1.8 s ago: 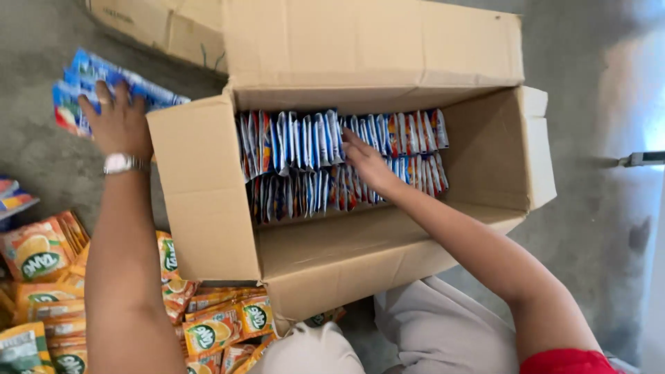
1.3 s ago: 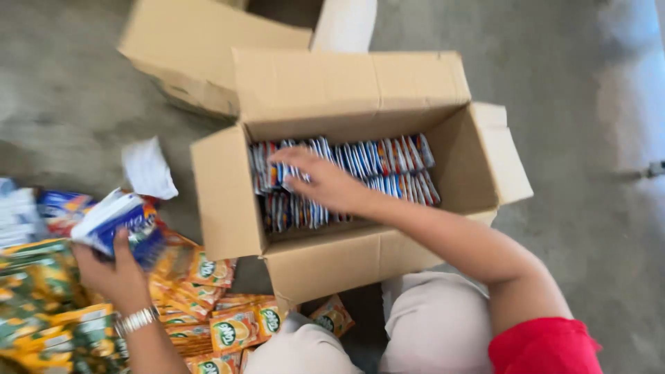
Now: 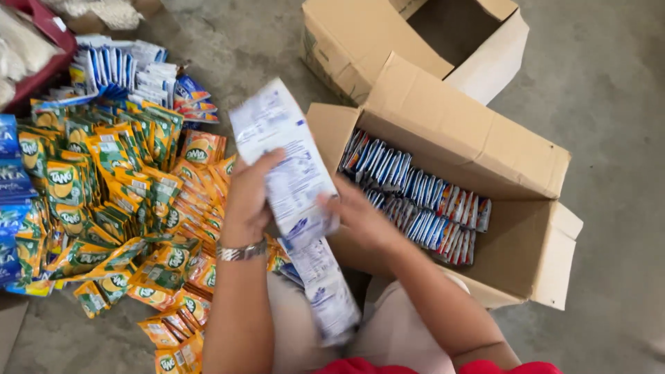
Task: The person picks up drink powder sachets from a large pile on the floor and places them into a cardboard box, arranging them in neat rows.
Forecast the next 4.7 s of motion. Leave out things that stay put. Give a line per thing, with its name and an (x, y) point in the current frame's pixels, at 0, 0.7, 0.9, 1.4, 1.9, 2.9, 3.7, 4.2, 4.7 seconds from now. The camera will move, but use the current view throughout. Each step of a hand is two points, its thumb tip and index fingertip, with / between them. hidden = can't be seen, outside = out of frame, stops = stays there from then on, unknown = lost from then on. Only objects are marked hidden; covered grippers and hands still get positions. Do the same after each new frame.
Nestea Apple sachet strip: (293, 192) (345, 188) (328, 168) (325, 170) (326, 163) (319, 153) (270, 154) (250, 147) (221, 159)
left hand: (281, 154)/(293, 129) (336, 204)/(340, 183) (316, 169)/(316, 158) (307, 165)/(296, 132) (304, 168)/(309, 161) (329, 170)/(306, 143) (235, 155)/(210, 127) (250, 146)/(209, 126) (187, 144)/(143, 128)
right hand: (320, 195)/(308, 185) (377, 138)/(368, 125) (343, 171)/(334, 157) (340, 162)/(337, 149) (368, 151)/(350, 140) (337, 152)/(336, 139) (292, 180)/(299, 150) (281, 173)/(296, 142) (291, 201)/(285, 189)

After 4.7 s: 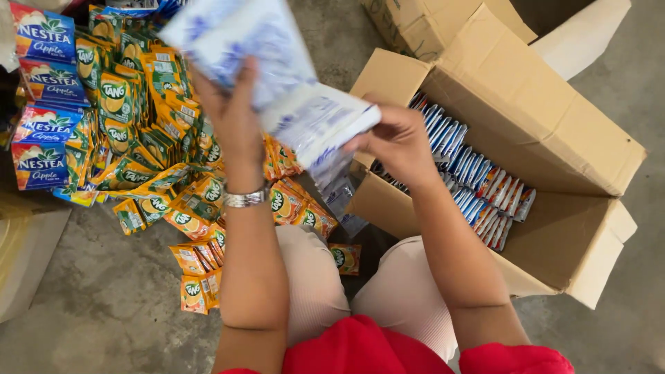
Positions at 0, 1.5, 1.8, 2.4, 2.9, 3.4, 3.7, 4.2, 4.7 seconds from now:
Nestea Apple sachet strip: (279, 88) (277, 77) (296, 67) (355, 84) (264, 78) (318, 71) (371, 82) (379, 88) (363, 76)
left hand: (244, 64)/(198, 36) (256, 61)/(190, 40) (293, 65)/(220, 31) (369, 95)/(323, 45) (234, 59)/(190, 43) (304, 64)/(248, 35) (357, 81)/(331, 48) (391, 94)/(328, 37) (341, 60)/(297, 40)
right hand: (346, 150)/(342, 135) (372, 148)/(365, 128) (380, 104)/(391, 88) (384, 78)/(400, 73) (350, 156)/(341, 145) (400, 114)/(402, 95) (406, 75)/(416, 69) (422, 69)/(429, 58) (481, 74)/(445, 38)

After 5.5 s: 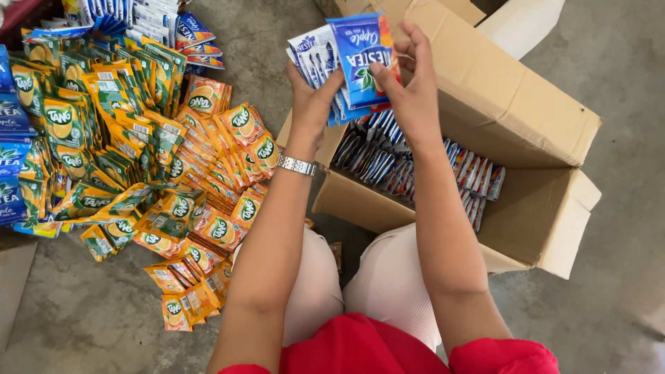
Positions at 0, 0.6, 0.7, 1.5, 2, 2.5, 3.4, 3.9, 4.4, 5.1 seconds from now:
Nestea Apple sachet strip: (345, 66) (437, 144) (444, 165) (426, 158) (429, 152) (424, 145) (427, 132) stops
left hand: (337, 70)/(306, 49) (433, 184)/(405, 98) (443, 198)/(415, 120) (415, 174)/(435, 130) (426, 167)/(434, 128) (410, 149)/(423, 125) (247, 182)/(240, 170) (92, 174)/(80, 169) (173, 40)/(164, 32) (237, 88)/(228, 71)
right hand: (378, 64)/(395, 39) (478, 138)/(438, 134) (483, 159)/(442, 152) (416, 173)/(447, 151) (421, 177)/(458, 144) (418, 171)/(449, 136) (322, 197)/(303, 180) (293, 195)/(280, 187) (280, 182)/(266, 176) (279, 171)/(272, 168)

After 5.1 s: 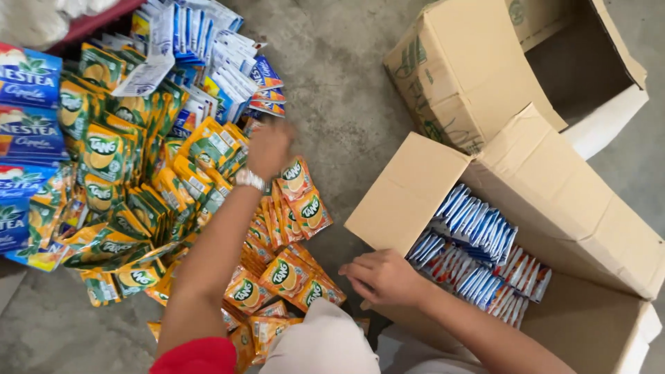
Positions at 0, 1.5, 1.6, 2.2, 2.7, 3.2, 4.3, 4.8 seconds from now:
Nestea Lemon sachet strip: (223, 93) (274, 162) (282, 168) (319, 169) (349, 159) (362, 174) (348, 151) (366, 146)
left hand: (292, 153)/(285, 133) (346, 200)/(336, 162) (335, 179)/(306, 180) (355, 192)/(330, 198) (377, 206)/(367, 208) (388, 212)/(381, 205) (357, 195)/(330, 153) (428, 201)/(369, 161)
right hand: (352, 280)/(346, 275) (362, 178)/(350, 133) (376, 180)/(365, 123) (371, 217)/(362, 207) (426, 195)/(479, 137) (414, 217)/(432, 190) (460, 168)/(451, 171) (459, 151)/(450, 147)

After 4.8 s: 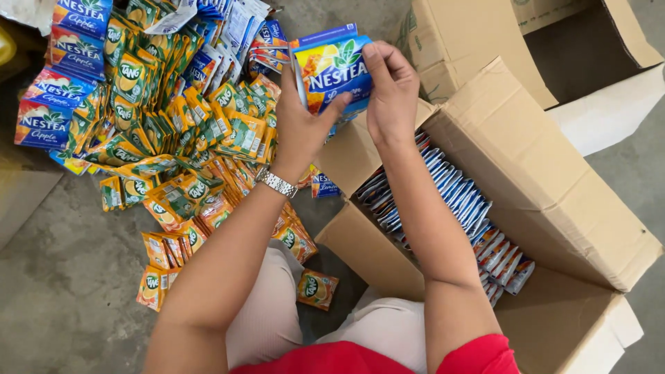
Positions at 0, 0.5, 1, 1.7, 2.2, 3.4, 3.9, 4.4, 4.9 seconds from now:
Nestea Lemon sachet strip: (332, 78) (249, 62) (327, 75) (240, 52) (287, 61) (238, 50) (321, 63) (319, 69) (260, 57)
left hand: (348, 95)/(303, 57) (241, 49)/(173, 35) (296, 80)/(275, 47) (236, 43)/(194, 22) (280, 55)/(250, 26) (220, 41)/(164, 39) (304, 72)/(268, 37) (331, 79)/(304, 50) (247, 43)/(231, 24)
right hand: (372, 51)/(367, 49) (324, 125)/(317, 116) (351, 63)/(363, 59) (313, 121)/(311, 107) (330, 78)/(328, 60) (334, 93)/(333, 87) (348, 57)/(356, 55) (355, 44)/(366, 21) (332, 115)/(328, 96)

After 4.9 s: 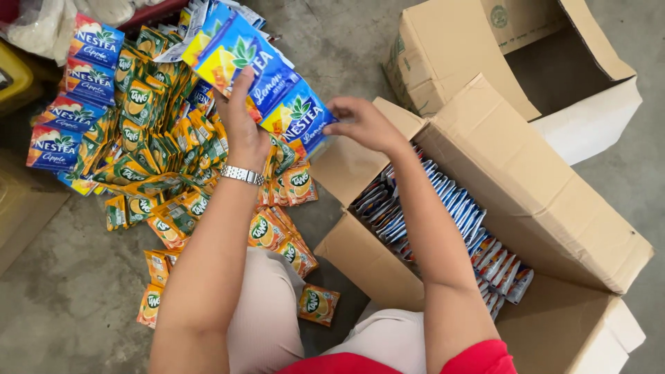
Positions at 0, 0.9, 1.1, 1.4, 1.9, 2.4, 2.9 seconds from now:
Nestea Lemon sachet strip: (260, 83) (336, 96) (348, 98) (441, 169) (488, 280) (490, 258) (505, 253)
left hand: (248, 70)/(234, 56) (311, 90)/(307, 76) (330, 99)/(322, 79) (425, 173)/(404, 144) (495, 285)/(472, 262) (470, 271)/(504, 232) (483, 255)/(506, 243)
right hand: (326, 133)/(323, 116) (357, 76)/(357, 56) (376, 80)/(379, 57) (468, 178)/(476, 146) (509, 291)/(511, 279) (508, 247)/(487, 240) (509, 254)/(516, 245)

